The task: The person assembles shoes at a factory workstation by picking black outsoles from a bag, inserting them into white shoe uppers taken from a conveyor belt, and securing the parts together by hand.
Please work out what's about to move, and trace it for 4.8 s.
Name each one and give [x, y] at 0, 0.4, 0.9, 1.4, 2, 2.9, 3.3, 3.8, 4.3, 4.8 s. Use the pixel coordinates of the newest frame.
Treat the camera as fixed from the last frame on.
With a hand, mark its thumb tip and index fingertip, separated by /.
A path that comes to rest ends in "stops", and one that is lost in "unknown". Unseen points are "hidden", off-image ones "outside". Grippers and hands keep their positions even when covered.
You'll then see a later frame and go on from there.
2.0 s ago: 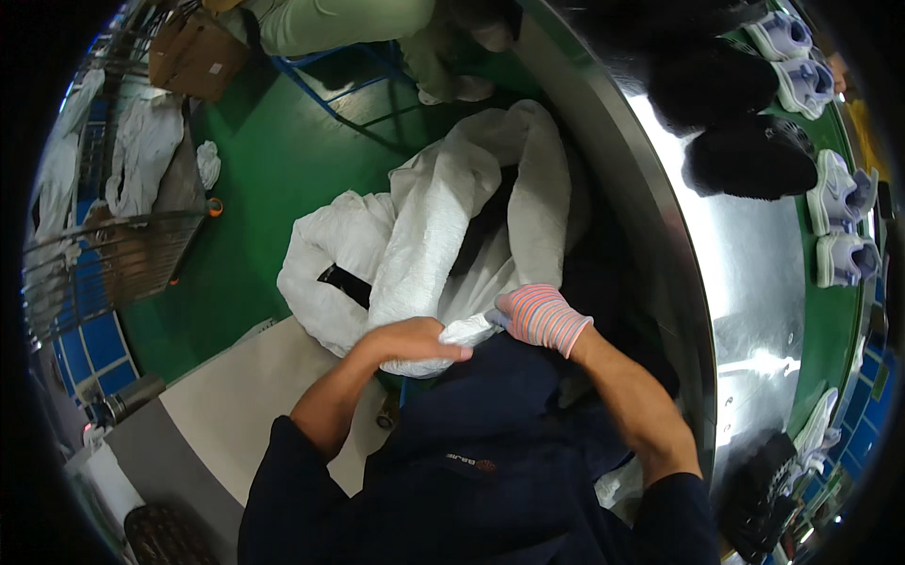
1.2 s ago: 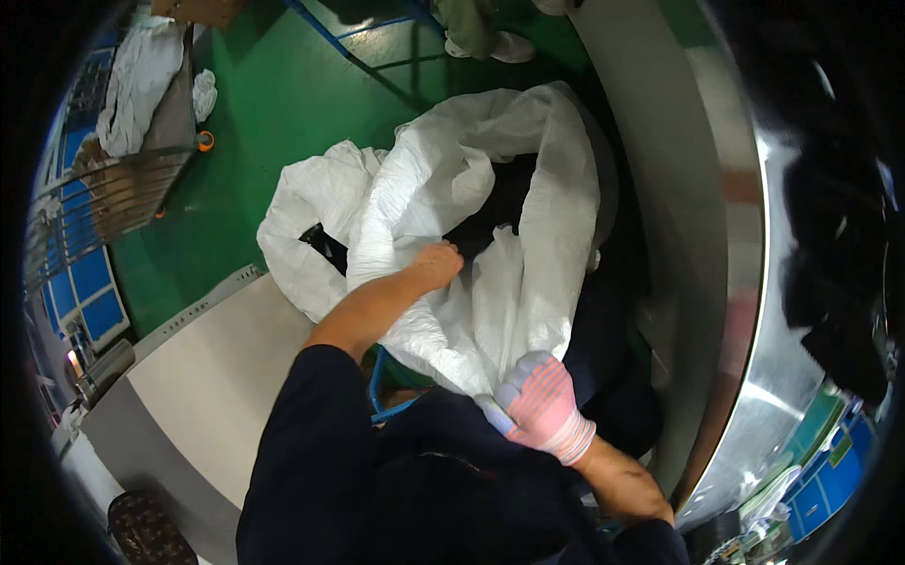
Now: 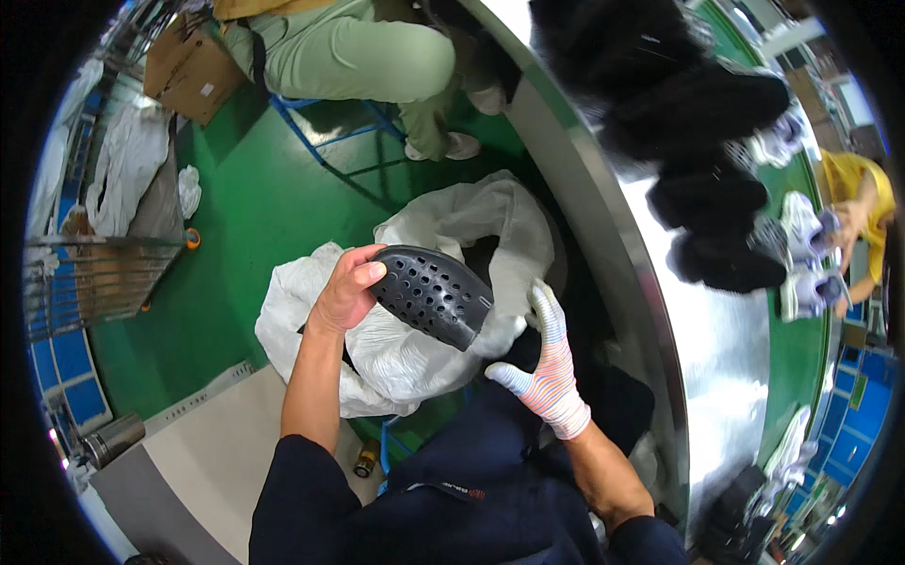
white woven sack: [460, 261] [460, 261] [460, 261] [460, 261] [454, 289] [460, 292] [468, 299] [490, 299] [493, 287] [492, 296]
black perforated shoe insert: [431, 294] [556, 372] outside [702, 411] [586, 332] [466, 323] hidden hidden hidden hidden
left hand: [380, 267]/[406, 262] [514, 298]/[540, 291] [619, 426]/[617, 420] [665, 437]/[672, 385] [488, 381]/[501, 354] [467, 369]/[464, 363] [458, 336]/[456, 329] [490, 301]/[489, 294] [505, 303]/[499, 288] [489, 292]/[483, 291]
right hand: [485, 373]/[534, 292] [551, 434]/[618, 377] outside [668, 453]/[721, 426] [593, 368]/[605, 337] [476, 362]/[480, 335] [505, 370]/[516, 357] [564, 381]/[562, 365] stops

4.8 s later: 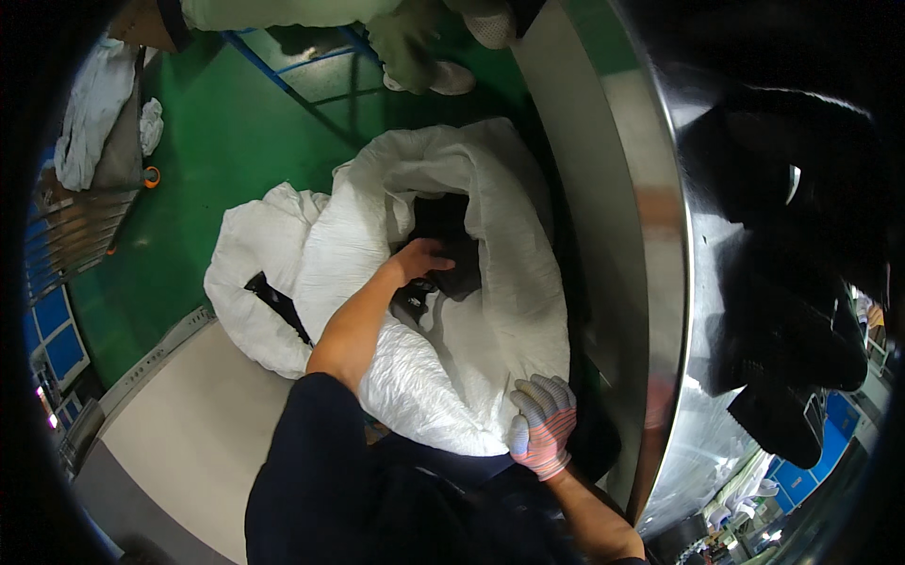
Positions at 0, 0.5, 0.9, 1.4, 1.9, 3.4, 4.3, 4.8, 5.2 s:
white woven sack: [445, 290] [441, 297] [438, 301] [449, 292] [424, 299] [415, 276] [360, 336] [367, 331] [383, 308]
black perforated shoe insert: [455, 268] [432, 257] [425, 294] hidden hidden hidden hidden hidden hidden
left hand: [451, 263]/[445, 257] [389, 260]/[412, 258] [405, 295]/[406, 298] [425, 239]/[424, 236] [376, 288]/[381, 261] [339, 282]/[339, 278] [218, 370]/[208, 348] [373, 296]/[369, 274] [371, 293]/[370, 262]
right hand: [513, 417]/[514, 396] [514, 414]/[515, 394] [514, 414]/[516, 394] [514, 419]/[513, 400] [494, 409]/[513, 370] [425, 388]/[430, 380] [408, 429]/[430, 425] [431, 474]/[424, 448] [433, 470]/[421, 445]

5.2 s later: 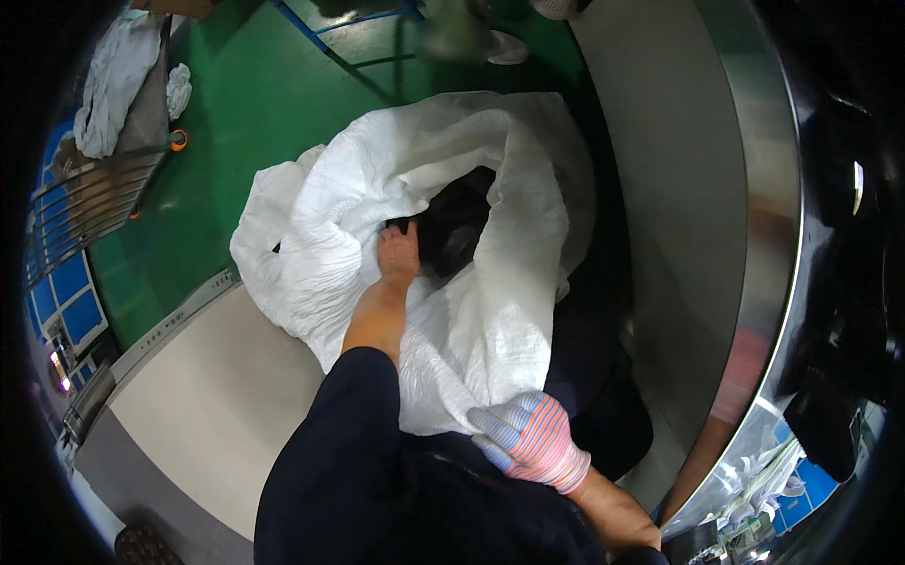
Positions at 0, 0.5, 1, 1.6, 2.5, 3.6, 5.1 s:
white woven sack: [438, 261] [426, 254] [417, 273] [447, 295] [414, 325] [447, 264] [428, 280]
left hand: [410, 255]/[410, 223] [409, 246]/[393, 220] [390, 246]/[388, 238] unknown
right hand: [481, 441]/[472, 413] [484, 443]/[474, 418] [483, 432]/[477, 412] [480, 397]/[482, 377] [495, 441]/[498, 432] [493, 459]/[486, 443] [464, 338]/[485, 301]

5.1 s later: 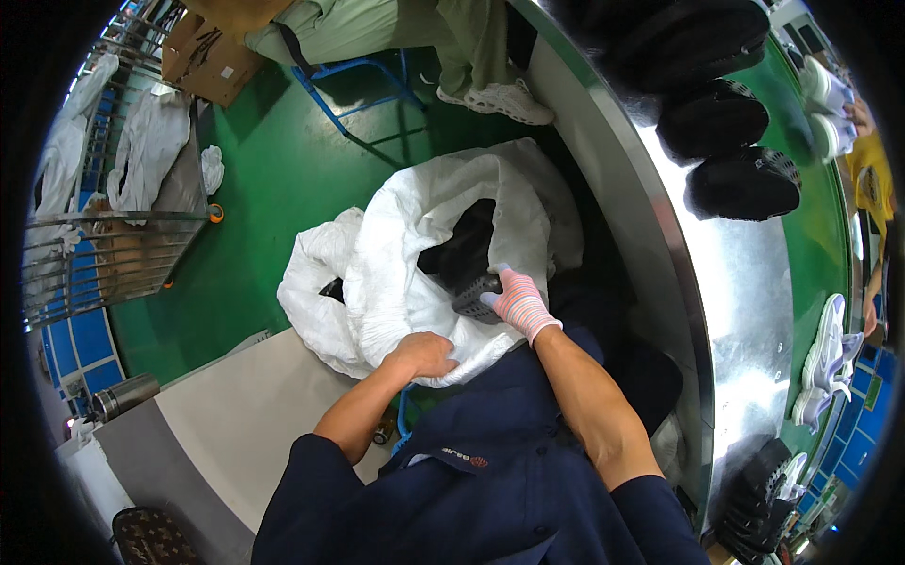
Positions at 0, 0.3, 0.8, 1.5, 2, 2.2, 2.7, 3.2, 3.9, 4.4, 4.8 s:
white woven sack: [452, 261] [455, 258] [512, 251] stops
white and lavender sneaker: [826, 342] [826, 342] [826, 342] [826, 342] [834, 315] [831, 307] [822, 270] [827, 284] [812, 317] [776, 358] [788, 400]
white and lavender sneaker: [816, 400] [816, 400] [816, 400] [816, 400] [816, 400] [816, 400] [816, 400] [838, 327] [830, 378] [810, 463] [810, 463]
left hand: [454, 365]/[444, 355] [446, 373]/[440, 373] [516, 353]/[533, 338] [720, 348]/[741, 319] [713, 355]/[734, 328] [712, 355]/[733, 329] [707, 357]/[725, 331] [707, 357]/[721, 332] [737, 350]/[763, 311] [806, 348]/[822, 301] [815, 412]/[821, 410]
right hand: [486, 296]/[497, 269] [488, 304]/[499, 281] [578, 385]/[586, 356] [816, 361]/[824, 352] [834, 317]/[839, 310] [837, 295]/[839, 295] [836, 264]/[843, 266] [841, 301]/[853, 304] [821, 337]/[824, 333] [783, 535]/[781, 547] [761, 537]/[762, 548]

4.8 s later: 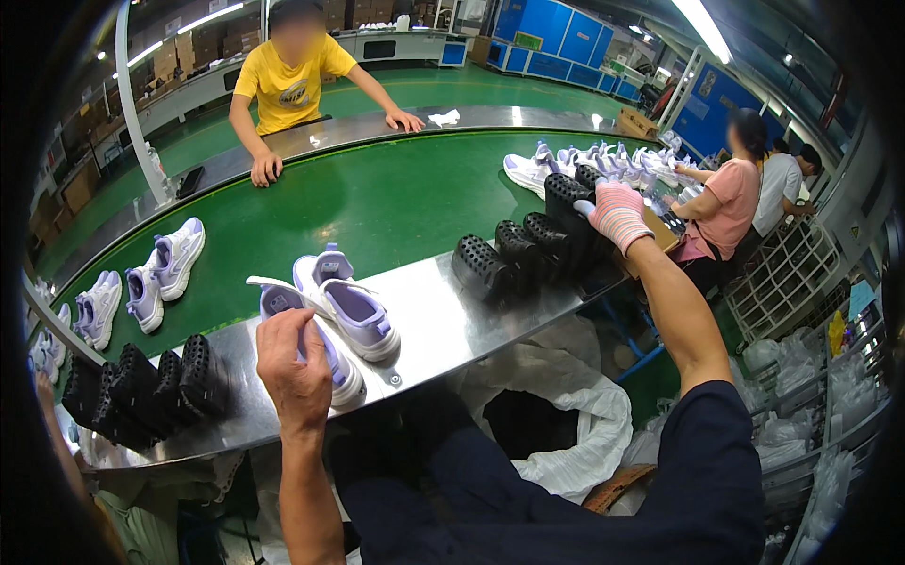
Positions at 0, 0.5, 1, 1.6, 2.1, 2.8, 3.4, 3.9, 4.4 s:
black perforated shoe insert: [594, 186] [498, 200] [408, 296] [399, 297] [423, 245] [418, 285] [418, 285] [427, 282] [427, 266]
white and lavender sneaker: [349, 305] [349, 305] [349, 305] [362, 318] [377, 305] [371, 334] [361, 318] [365, 327] [370, 324]
left hand: [309, 325]/[309, 313] [363, 269]/[346, 241] [345, 240]/[334, 229] [335, 272]/[333, 266] [346, 280]/[350, 275] [379, 313]/[373, 305] [338, 243]/[332, 248] [352, 274]/[338, 252] [360, 265]/[345, 260]
right hand: [583, 208]/[600, 195] [541, 208]/[538, 213] [433, 292]/[455, 317] [416, 279]/[445, 283] [440, 257]/[452, 253] [391, 375]/[385, 338] [374, 363]/[385, 351] [410, 322]/[427, 290] [435, 288]/[451, 284]

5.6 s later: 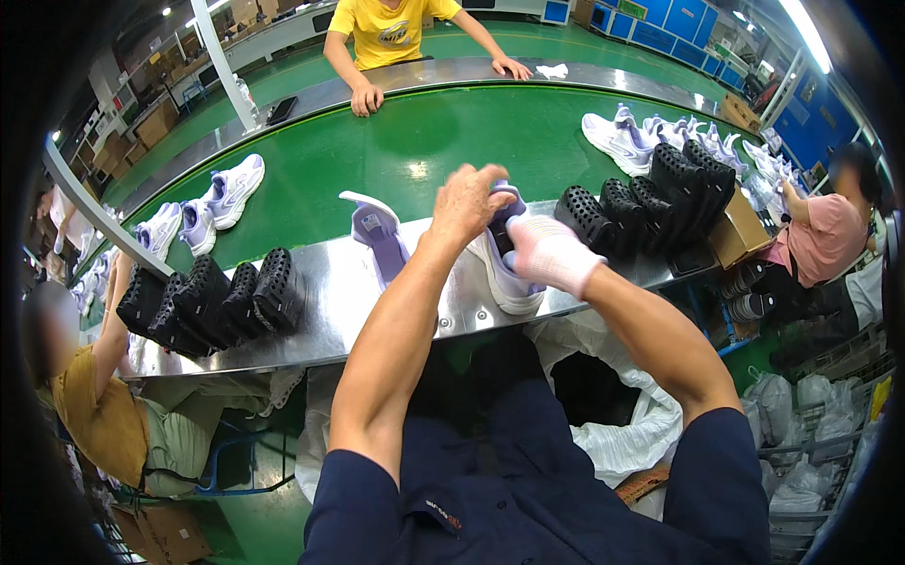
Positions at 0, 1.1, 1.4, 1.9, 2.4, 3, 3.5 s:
black perforated shoe insert: [503, 233] [512, 223] [497, 226] [473, 235] stops
black perforated shoe insert: [171, 308] [171, 308] [171, 308] [174, 310] [330, 296] [419, 310] [437, 244]
white and lavender sneaker: [382, 247] [382, 247] [383, 247] [419, 237] [419, 237] [419, 237] [412, 248]
white and lavender sneaker: [506, 257] [506, 240] [494, 236] [474, 249] stops
left hand: [506, 198]/[498, 171] [506, 253]/[487, 237] [429, 273]/[390, 253] [166, 317]/[147, 318] [332, 360]/[280, 347] [387, 275]/[349, 222] [399, 203]/[371, 196]
right hand: [512, 251]/[519, 242] [523, 238]/[532, 236] [505, 237]/[519, 229] [513, 244]/[515, 231] [378, 331]/[383, 301] [429, 363]/[458, 325] [467, 250]/[483, 254]

